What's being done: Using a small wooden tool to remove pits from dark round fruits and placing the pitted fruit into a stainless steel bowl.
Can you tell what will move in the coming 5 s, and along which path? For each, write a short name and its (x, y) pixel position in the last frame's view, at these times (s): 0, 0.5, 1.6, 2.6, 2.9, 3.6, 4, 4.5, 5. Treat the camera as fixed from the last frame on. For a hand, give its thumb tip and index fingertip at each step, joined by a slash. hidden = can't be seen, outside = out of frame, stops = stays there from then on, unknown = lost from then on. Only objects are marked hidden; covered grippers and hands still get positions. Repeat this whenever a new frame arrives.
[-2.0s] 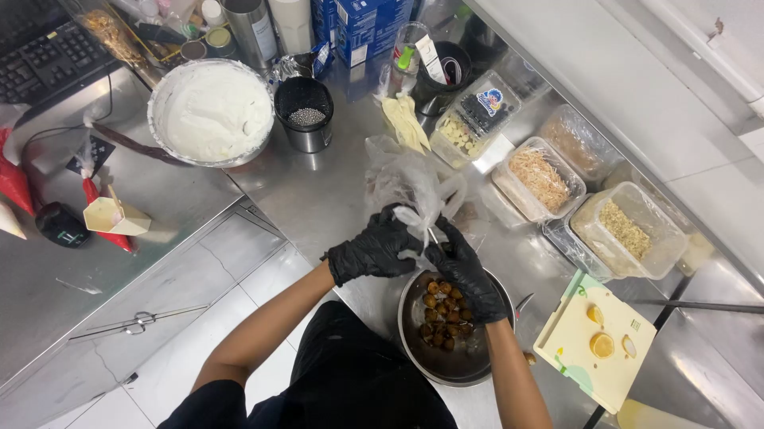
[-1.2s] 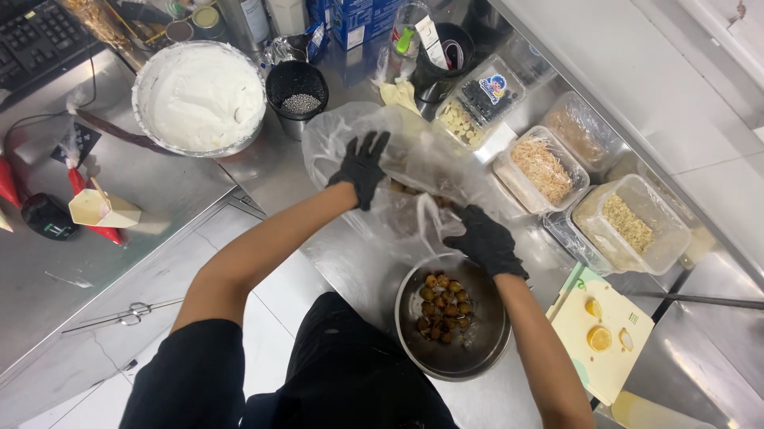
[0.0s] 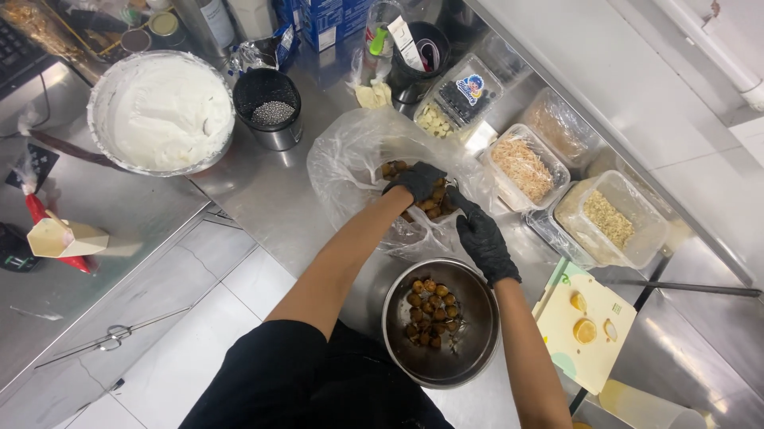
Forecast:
small wooden-handled pitting spoon: hidden (477, 303) (434, 392) (436, 393) (436, 374) (462, 373) (462, 373) (453, 371) (472, 375)
round brown longan: hidden (431, 220) (438, 377) (440, 387) (437, 373) (457, 336) (459, 352) (454, 356) (477, 338)
left hand: (429, 188)/(443, 177) (425, 212)/(442, 208) (432, 394)/(461, 367) (432, 409)/(468, 379) (431, 381)/(451, 364) (454, 335)/(468, 323) (455, 362)/(472, 343) (450, 366)/(468, 355) (477, 320)/(489, 319)
right hand: (456, 222)/(453, 192) (477, 309)/(470, 300) (436, 418)/(437, 397) (431, 411)/(430, 397) (430, 388)/(428, 379) (457, 383)/(466, 358) (465, 396)/(454, 380) (450, 402)/(442, 395) (480, 406)/(472, 381)

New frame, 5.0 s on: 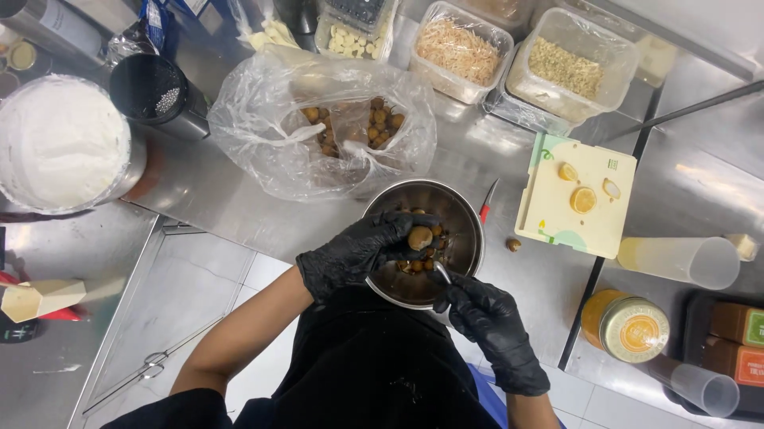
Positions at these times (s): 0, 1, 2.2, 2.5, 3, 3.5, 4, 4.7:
small wooden-handled pitting spoon: (443, 274) (431, 275) (430, 253) (429, 248) (461, 256) (564, 222) (515, 245) (550, 232)
round brown longan: (419, 237) (415, 263) (403, 262) (413, 252) (438, 253) (556, 220) (550, 204) (550, 204)
small peeled longan: (513, 244) (513, 244) (513, 244) (513, 244) (513, 244) (513, 244) (510, 246) (554, 220)
left hand: (409, 220)/(429, 215) (420, 269)/(423, 257) (406, 261)/(410, 248) (406, 245)/(412, 238) (422, 250)/(436, 235) (409, 227)/(417, 209) (355, 155)/(358, 148) (371, 131)/(368, 122)
right hand: (458, 299)/(446, 280) (445, 299)/(432, 281) (420, 291)/(417, 266) (424, 265)/(429, 242) (435, 268)/(455, 242) (543, 221)/(560, 214) (495, 246)/(517, 240) (540, 230)/(552, 226)

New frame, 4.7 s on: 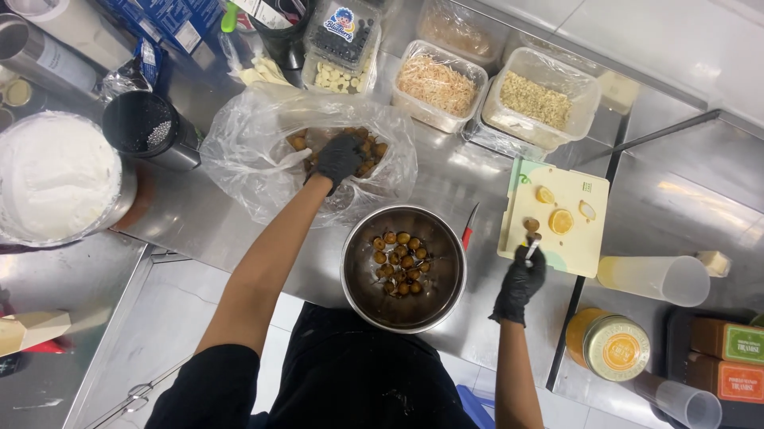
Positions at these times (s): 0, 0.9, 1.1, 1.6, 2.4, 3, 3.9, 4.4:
small wooden-handled pitting spoon: (531, 250) (444, 266) (416, 252) (411, 248) (424, 257) (406, 286) (424, 271) (423, 284)
round brown longan: hidden (357, 159) (349, 158) (396, 235) (413, 255) (399, 241) (413, 262) (412, 277)
left hand: (360, 154)/(357, 146) (364, 166)/(362, 154) (358, 169)/(355, 145) (395, 253)/(408, 221) (413, 268)/(420, 244) (403, 252)/(404, 223) (406, 276)/(417, 245) (408, 275)/(416, 264)
right hand: (521, 248)/(532, 244) (447, 278)/(447, 267) (419, 264)/(417, 251) (421, 262)/(417, 240) (422, 272)/(422, 253) (415, 284)/(416, 268) (429, 286)/(422, 284) (430, 299)/(425, 287)

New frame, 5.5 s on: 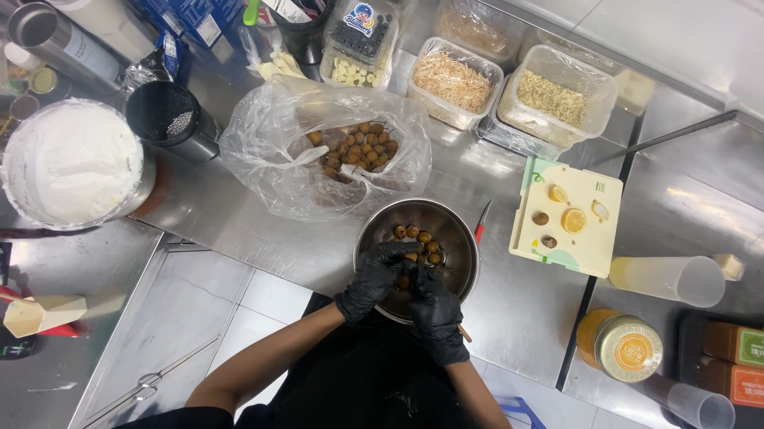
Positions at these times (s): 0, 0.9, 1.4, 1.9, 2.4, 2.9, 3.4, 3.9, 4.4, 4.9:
small wooden-handled pitting spoon: (437, 300) (445, 260) (559, 254) (554, 253) (480, 261) (442, 267) (439, 275) (454, 273) (445, 278) (437, 291)
round brown longan: (411, 257) (429, 251) (548, 247) (548, 252) (552, 244) stops
round brown longan: hidden hidden hidden hidden hidden (435, 251) (429, 263) (428, 252) (430, 257) (426, 271)
left hand: (409, 263)/(416, 246) (421, 244)/(429, 240) (396, 265)/(404, 259) (397, 245)/(401, 241) (405, 246)/(411, 238) (431, 260)/(440, 246) (432, 282)/(442, 258) (433, 270)/(434, 244) (428, 265)/(439, 250) (428, 290)/(434, 258)
right hand: (411, 293)/(415, 268) (428, 272)/(442, 240) (538, 251)/(552, 245) (535, 255)/(553, 243) (473, 267)/(476, 254) (447, 280)/(444, 261) (441, 289)/(441, 269) (452, 280)/(446, 274) (454, 294)/(444, 290) (441, 289)/(431, 301)

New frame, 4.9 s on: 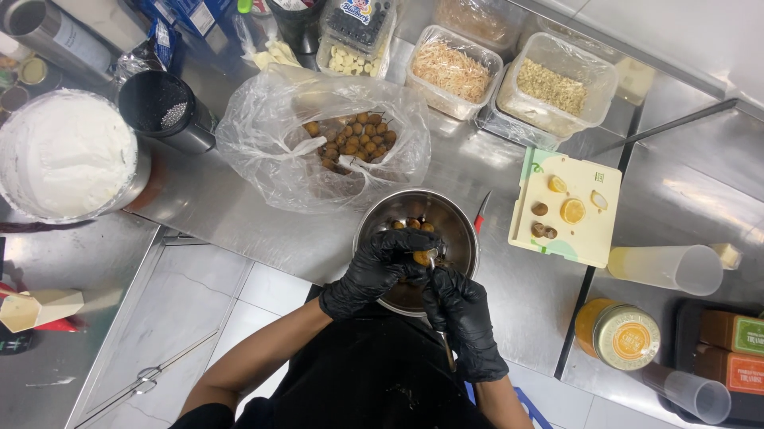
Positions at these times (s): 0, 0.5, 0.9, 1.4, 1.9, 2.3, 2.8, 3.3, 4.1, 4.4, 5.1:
small wooden-handled pitting spoon: (434, 276) (431, 276) (447, 281) (455, 277) (456, 276) (435, 278) (429, 268) (447, 255) (564, 264) (561, 280) (456, 262)
round brown longan: (424, 256) (422, 264) (422, 268) (418, 273) (418, 259) (415, 248) (420, 252) (419, 249) (569, 231) stops
left hand: (425, 275)/(431, 243) (411, 269)/(428, 257) (420, 280)/(426, 261) (417, 280)/(425, 266) (416, 270)/(425, 252) (414, 253)/(419, 242) (414, 253)/(421, 248) (413, 246)/(424, 241) (414, 246)/(418, 238) (435, 239)/(431, 229) (437, 243)/(454, 227)
right hand: (439, 275)/(428, 287) (433, 291)/(428, 278) (441, 286)/(438, 274) (442, 289)/(433, 275) (436, 283)/(430, 264) (428, 291)/(425, 252) (433, 281)/(433, 250) (437, 269)/(441, 248) (569, 238)/(573, 237) (565, 261)/(576, 253) (460, 281)/(458, 259)

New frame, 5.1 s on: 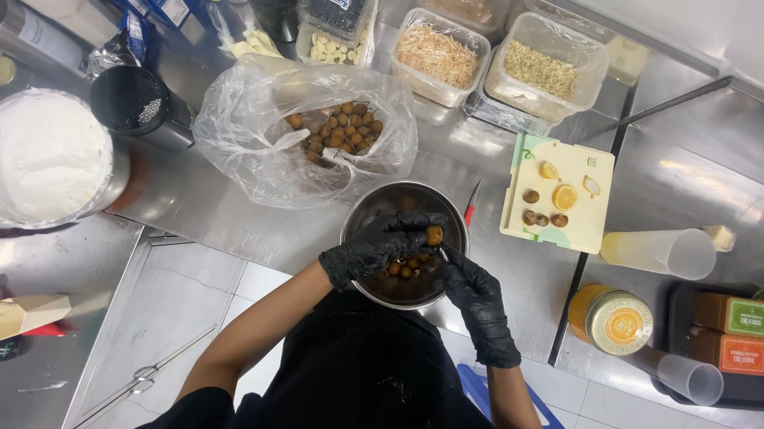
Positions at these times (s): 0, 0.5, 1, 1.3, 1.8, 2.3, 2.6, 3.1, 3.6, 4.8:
small wooden-handled pitting spoon: (444, 255) (434, 263) (433, 282) (434, 253) (433, 257) (433, 261) (431, 265) hidden hidden (441, 251)
round brown longan: (433, 235) (420, 251) (415, 244) (398, 217) (420, 241) (420, 245) (422, 253) (428, 255) (422, 274) (432, 254)
left hand: (423, 237)/(439, 220) (419, 272)/(433, 238) (422, 264)/(421, 234) (403, 232)/(402, 207) (414, 250)/(425, 227) (417, 262)/(426, 232) (420, 265)/(432, 243) (419, 269)/(439, 236) (418, 285)/(432, 265) (421, 250)/(431, 241)
right hand: (448, 273)/(446, 251) (437, 282)/(433, 257) (434, 265)/(429, 245) (428, 272)/(435, 252) (444, 273)/(436, 268) (435, 267)/(427, 266) (434, 278)/(426, 277) (446, 268)/(435, 275) (441, 287)/(437, 275) (427, 265)/(431, 247)

